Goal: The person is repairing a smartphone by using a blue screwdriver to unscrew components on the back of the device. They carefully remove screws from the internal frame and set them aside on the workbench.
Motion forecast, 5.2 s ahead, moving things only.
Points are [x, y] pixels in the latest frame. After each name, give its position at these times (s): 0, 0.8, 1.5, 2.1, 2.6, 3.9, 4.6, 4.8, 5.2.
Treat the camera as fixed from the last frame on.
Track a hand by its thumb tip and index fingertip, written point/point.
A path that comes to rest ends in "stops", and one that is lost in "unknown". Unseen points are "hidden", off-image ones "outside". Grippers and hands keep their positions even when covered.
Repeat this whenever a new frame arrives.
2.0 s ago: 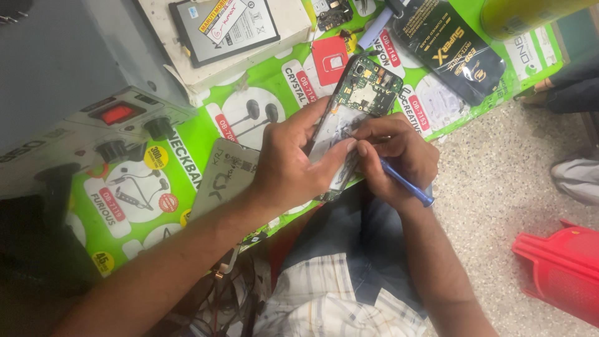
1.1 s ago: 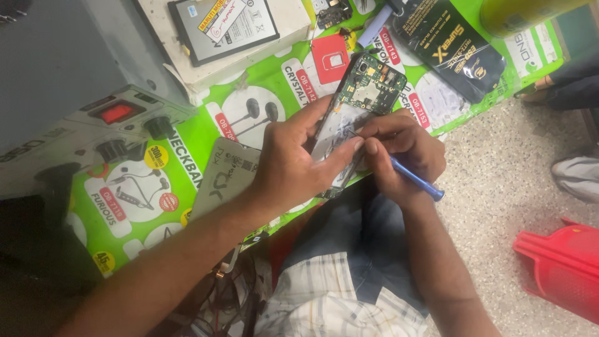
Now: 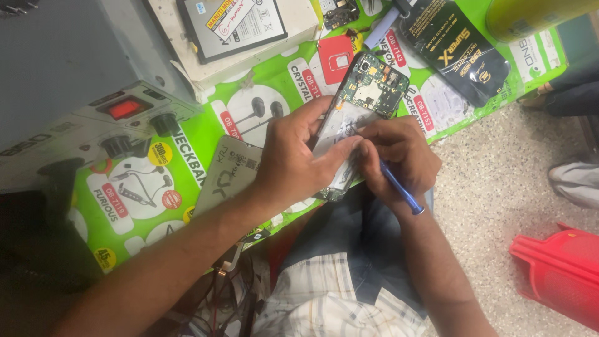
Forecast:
blue screwdriver: [392, 179] [383, 182] [381, 177] [382, 175] [384, 173] [406, 175] [382, 170] [378, 170] [377, 177]
left hand: [357, 141]/[353, 112] [353, 140]/[354, 109] [352, 141]/[352, 108] [350, 138]/[350, 109] [347, 141]/[349, 110] [339, 141]/[333, 96] [331, 142]/[338, 77] [334, 142]/[342, 84] [341, 144]/[339, 84]
right hand: [360, 137]/[381, 150] [357, 137]/[377, 154] [356, 142]/[379, 158] [357, 145]/[381, 159] [358, 149]/[384, 160] [378, 153]/[380, 138] [361, 156]/[375, 153] [357, 158]/[370, 153] [353, 160]/[367, 158]

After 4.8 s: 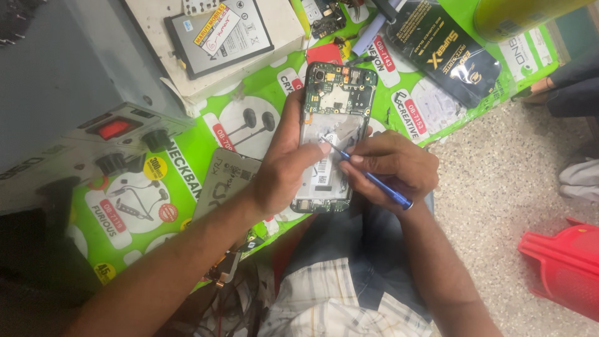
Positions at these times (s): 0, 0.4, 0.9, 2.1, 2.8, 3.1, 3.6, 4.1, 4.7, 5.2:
left hand: [322, 148]/[327, 91] [328, 149]/[325, 91] [329, 147]/[326, 94] [333, 148]/[328, 89] [337, 143]/[323, 88] [335, 149]/[326, 89] [335, 146]/[323, 87] [334, 151]/[325, 89] [338, 145]/[324, 89] [333, 154]/[321, 86]
right hand: [346, 162]/[358, 156] [343, 164]/[355, 161] [344, 163]/[359, 164] [346, 163]/[361, 164] [350, 156]/[366, 157] [349, 162]/[365, 163] [347, 158]/[363, 161] [351, 164]/[366, 164] [346, 157]/[361, 158] [354, 160]/[371, 160]

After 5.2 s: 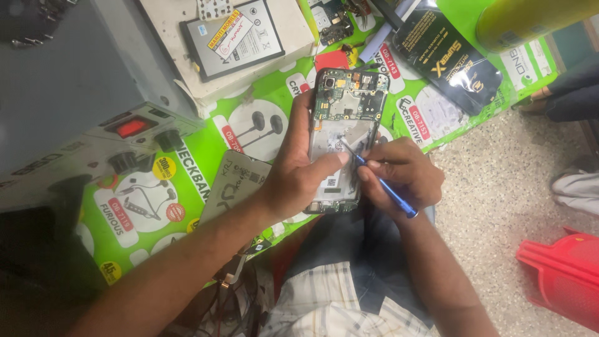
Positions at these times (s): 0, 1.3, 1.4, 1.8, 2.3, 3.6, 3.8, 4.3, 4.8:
left hand: [340, 156]/[329, 90] [339, 149]/[327, 87] [339, 148]/[326, 88] [343, 144]/[326, 87] [343, 150]/[327, 89] [348, 150]/[328, 90] [345, 154]/[328, 90] [347, 150]/[334, 94] [339, 151]/[329, 92]

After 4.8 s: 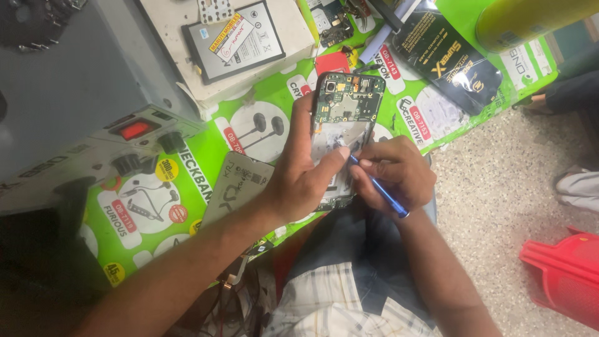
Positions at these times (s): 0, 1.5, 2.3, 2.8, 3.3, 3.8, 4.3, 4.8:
opened smartphone with exposed circuit board: [342, 140] [337, 139] [339, 139] [340, 139] [338, 138] [336, 139] [340, 141] [367, 158]
blue screwdriver: [372, 180] [373, 175] [370, 177] [372, 174] [369, 178] [370, 176] [383, 176] [412, 169]
left hand: [341, 151]/[330, 92] [345, 146]/[322, 85] [341, 151]/[325, 87] [347, 148]/[327, 89] [341, 147]/[323, 85] [344, 146]/[324, 87] [340, 149]/[329, 82] [360, 173]/[376, 101]
right hand: [352, 161]/[370, 163] [353, 159]/[372, 160] [350, 161]/[370, 161] [353, 158]/[373, 158] [348, 162]/[367, 163] [352, 162]/[371, 161] [365, 167]/[381, 163] [388, 157]/[409, 156]

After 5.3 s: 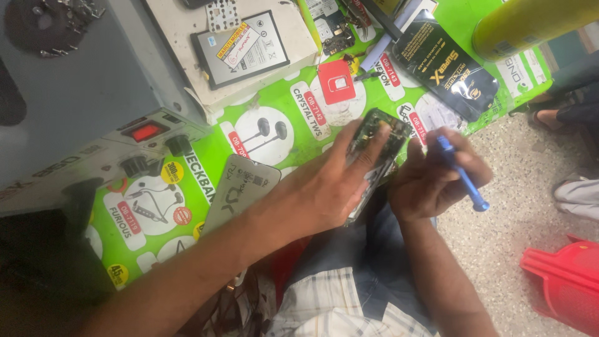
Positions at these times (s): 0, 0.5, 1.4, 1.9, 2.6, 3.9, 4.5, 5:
opened smartphone with exposed circuit board: [367, 166] [362, 169] [370, 166] [341, 137] [327, 143] stops
blue screwdriver: [459, 168] [399, 169] [454, 145] [380, 169] [361, 180] [352, 190] [351, 193] [346, 190]
left hand: [362, 185]/[384, 125] [362, 186]/[380, 147] [361, 183]/[387, 128] [339, 139]/[326, 87] [323, 146]/[324, 90] [327, 147]/[326, 95] [324, 154]/[324, 90] [325, 153]/[331, 97]
right hand: [439, 171]/[445, 153] [386, 165]/[390, 152] [450, 152]/[450, 133] [366, 160]/[384, 156] [344, 171]/[358, 168] [334, 175]/[351, 176] [334, 179]/[351, 183] [331, 177]/[347, 180]

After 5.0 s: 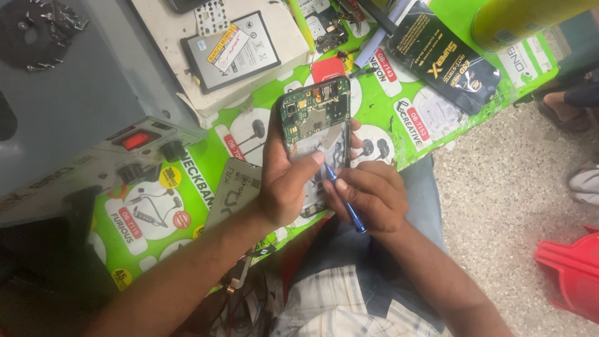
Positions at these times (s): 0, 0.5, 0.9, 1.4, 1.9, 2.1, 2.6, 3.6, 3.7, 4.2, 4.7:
left hand: [316, 155]/[319, 99] [320, 153]/[319, 102] [322, 152]/[318, 102] [320, 160]/[317, 106] [316, 166]/[341, 124] [318, 162]/[340, 120] [325, 160]/[340, 119] [322, 161]/[344, 123] stops

